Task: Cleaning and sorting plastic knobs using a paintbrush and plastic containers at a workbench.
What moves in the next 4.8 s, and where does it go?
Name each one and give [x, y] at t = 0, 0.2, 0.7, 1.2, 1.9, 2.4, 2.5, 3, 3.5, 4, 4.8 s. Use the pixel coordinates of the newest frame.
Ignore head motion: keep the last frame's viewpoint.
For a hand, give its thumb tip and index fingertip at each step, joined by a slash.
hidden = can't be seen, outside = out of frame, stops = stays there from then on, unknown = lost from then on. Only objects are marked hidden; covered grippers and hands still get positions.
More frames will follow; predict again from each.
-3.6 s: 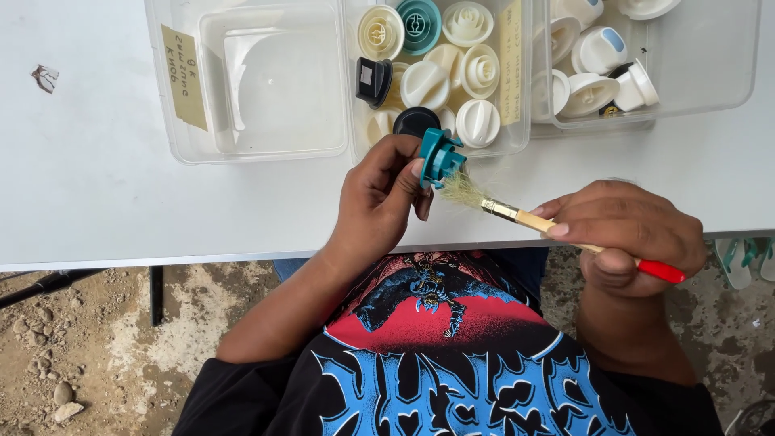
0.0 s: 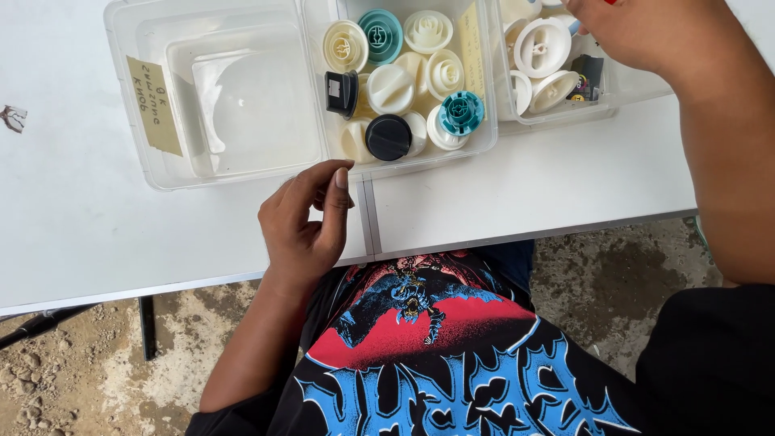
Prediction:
wooden paintbrush with red tip: hidden [599, 11] [586, 125] [491, 219] [575, 97] [474, 181] [512, 142] [498, 165] [531, 148] [569, 145] [506, 169]
white knob with blue stripe: [541, 47] [539, 46] [465, 138] [413, 224] [368, 110] [374, 110] [373, 118] [371, 127] [299, 106] [348, 126] [364, 135]
left hand: [338, 177]/[349, 167] [296, 168]/[307, 159] [382, 188]/[385, 145] [402, 217]/[404, 197] [352, 102]/[377, 90] [368, 103]/[388, 77] [366, 106]/[387, 82] [368, 114]/[390, 102] [301, 103]/[323, 89] [372, 143]/[357, 118] [372, 144]/[361, 129]

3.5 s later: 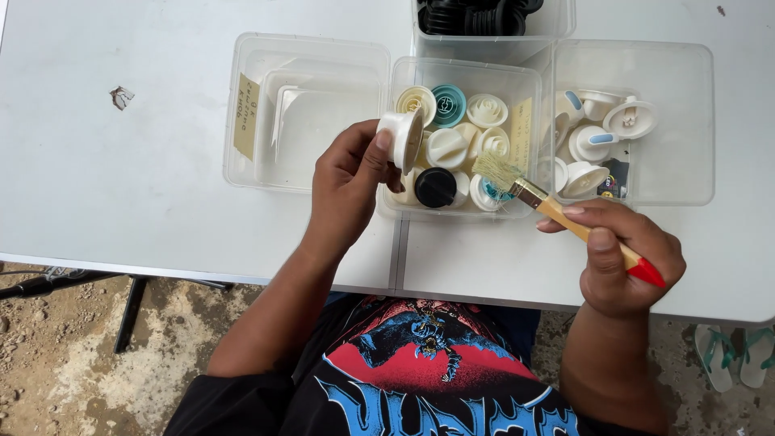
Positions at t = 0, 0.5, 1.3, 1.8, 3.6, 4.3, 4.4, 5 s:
wooden paintbrush with red tip: [567, 219] [600, 224] [542, 232] [539, 225] [705, 151] [615, 177] [597, 218] [575, 234]
white knob with blue stripe: [402, 139] [444, 161] [447, 171] [448, 179] [317, 113] [326, 119] stops
white knob with blue stripe: [592, 143] [592, 143] [592, 143] [592, 143] [592, 143] [535, 152] [513, 177] [474, 197]
left hand: [387, 139]/[402, 133] [435, 184]/[430, 161] [435, 185]/[429, 170] [428, 178]/[447, 183] [328, 125]/[327, 127] [448, 185]/[446, 144] [477, 215]/[466, 142] [444, 189]/[463, 178]
right hand: [600, 229]/[577, 215] [645, 242]/[620, 236] [580, 236]/[564, 224] [560, 243]/[548, 228] [687, 139]/[639, 100] [543, 154]/[558, 129] [524, 192]/[540, 162] [618, 254]/[566, 186]

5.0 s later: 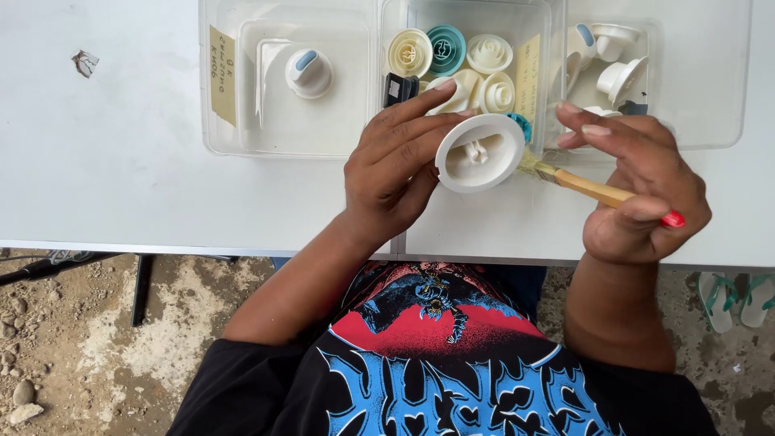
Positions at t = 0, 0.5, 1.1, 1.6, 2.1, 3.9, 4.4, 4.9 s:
wooden paintbrush with red tip: [593, 189] [581, 170] [546, 188] [535, 167] [567, 168] hidden hidden [671, 61]
white knob with blue stripe: [478, 153] [466, 130] [460, 134] [456, 133] [457, 136] [303, 50] [283, 109] [283, 112]
clear plastic container: [654, 69] [654, 69] [654, 69] [654, 69] [654, 69] [654, 69] [654, 69] [666, 101]
left hand: [444, 146]/[466, 131] [433, 130]/[446, 111] [420, 135]/[443, 118] [417, 131]/[440, 115] [415, 135]/[442, 117] [296, 60]/[287, 52] [285, 99]/[255, 98] [329, 107]/[323, 108]
right hand: [644, 209]/[583, 134] [629, 203]/[601, 166] [586, 196]/[549, 180] [559, 203]/[537, 171] [602, 174]/[561, 168] unknown

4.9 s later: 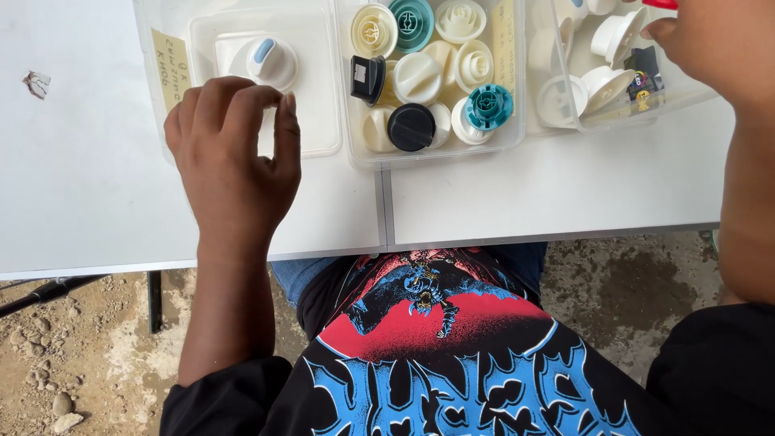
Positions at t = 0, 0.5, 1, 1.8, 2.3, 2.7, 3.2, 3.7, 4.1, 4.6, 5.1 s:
wooden paintbrush with red tip: [661, 4] [628, 29] [656, 126] [584, 185] [522, 227] [525, 197] [518, 224] [531, 188] [630, 137] [640, 149] [731, 29]
white knob with blue stripe: [619, 35] [589, 52] [537, 152] [366, 161] [391, 165] [398, 160] [408, 160] [415, 156] [366, 135] [277, 101] [275, 119]
clear plastic container: [648, 55] [628, 58] stops
left hand: [283, 103]/[276, 105] [291, 167]/[319, 157] [383, 164]/[381, 131] [373, 152]/[379, 127] [392, 157]/[403, 134] [390, 155]/[399, 135] [394, 157]/[403, 138] [402, 155]/[410, 136] [353, 141]/[357, 111] [272, 111]/[266, 100] [262, 94]/[252, 92]
right hand: [656, 23]/[690, 26] [602, 37]/[636, 39] [575, 100]/[569, 81] [615, 150]/[562, 166] [582, 251]/[530, 210] [565, 214]/[526, 194] [563, 246]/[513, 225] [584, 213]/[531, 186] [720, 146]/[643, 134] [729, 166]/[665, 158] [651, 27]/[735, 43]

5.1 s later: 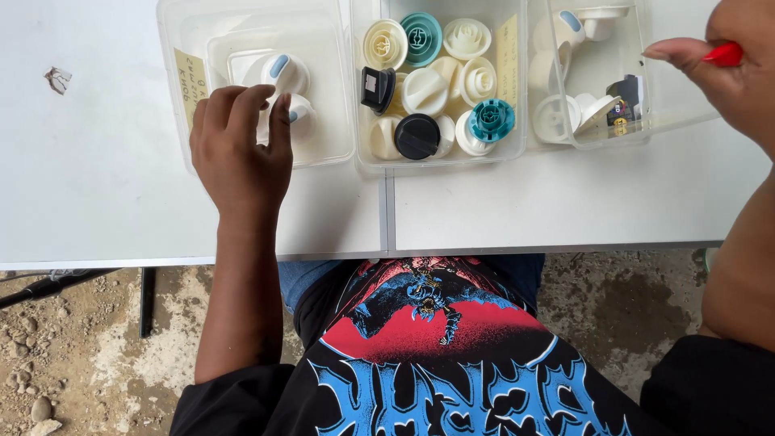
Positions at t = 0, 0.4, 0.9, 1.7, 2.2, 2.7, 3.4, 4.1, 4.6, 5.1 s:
wooden paintbrush with red tip: [724, 55] [721, 20] [693, 108] [622, 232] [561, 226] [548, 226] [578, 198] [606, 184] [677, 189] [752, 89]
white knob with blue stripe: [601, 21] [589, 23] [604, 31] [435, 147] [438, 154] [447, 161] [444, 159] [363, 116] [311, 85] [317, 103]
left hand: [278, 96]/[269, 94] [285, 126]/[285, 128] [399, 156]/[386, 132] [415, 152]/[433, 147] [417, 158]/[435, 150] [431, 161]/[450, 155] [426, 159]/[445, 154] [345, 125]/[356, 123] [309, 93]/[290, 96] [311, 98]/[302, 92]
right hand: [649, 51]/[728, 68] [628, 34]/[617, 15] [609, 64]/[634, 32] [758, 243]/[633, 203] [600, 250]/[554, 215] [585, 280]/[538, 220] [604, 219]/[561, 196] [650, 175]/[597, 177] [749, 194]/[680, 180] [679, 76]/[636, 62]

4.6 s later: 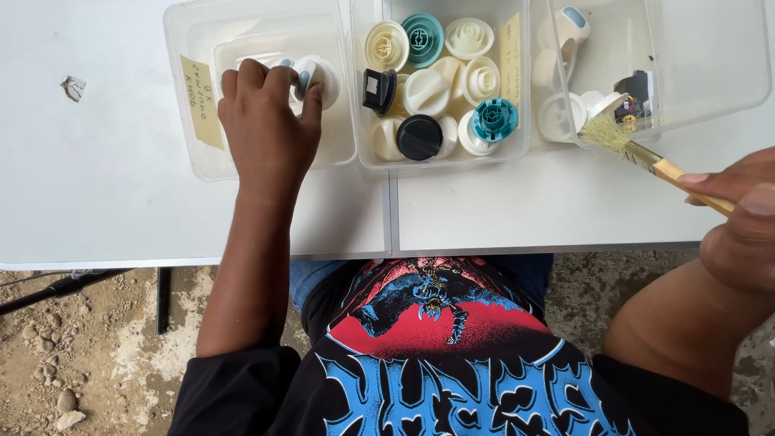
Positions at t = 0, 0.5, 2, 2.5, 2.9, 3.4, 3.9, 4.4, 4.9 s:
wooden paintbrush with red tip: [690, 184] [773, 78] hidden [528, 249] [535, 196] [743, 147] [603, 88] [609, 147] [617, 161]
white knob with blue stripe: [312, 82] [318, 101] stops
white knob with blue stripe: [602, 107] [602, 107] [463, 195] [450, 183] [445, 173] [243, 80] [250, 81] [242, 84] [242, 84]
white knob with grey rim: [562, 116] [562, 116] [562, 116] [562, 116] [562, 116] [562, 116] [561, 118] [512, 164] [453, 156]
left hand: [311, 91]/[292, 94] [311, 96]/[302, 90] [436, 182]/[450, 160] [437, 175]/[442, 154] [427, 162]/[436, 143] [237, 78]/[233, 58] [251, 70]/[245, 50] [460, 156]/[476, 107] [439, 159]/[443, 143]
right hand: [768, 189]/[694, 174] [694, 65]/[648, 52] unknown

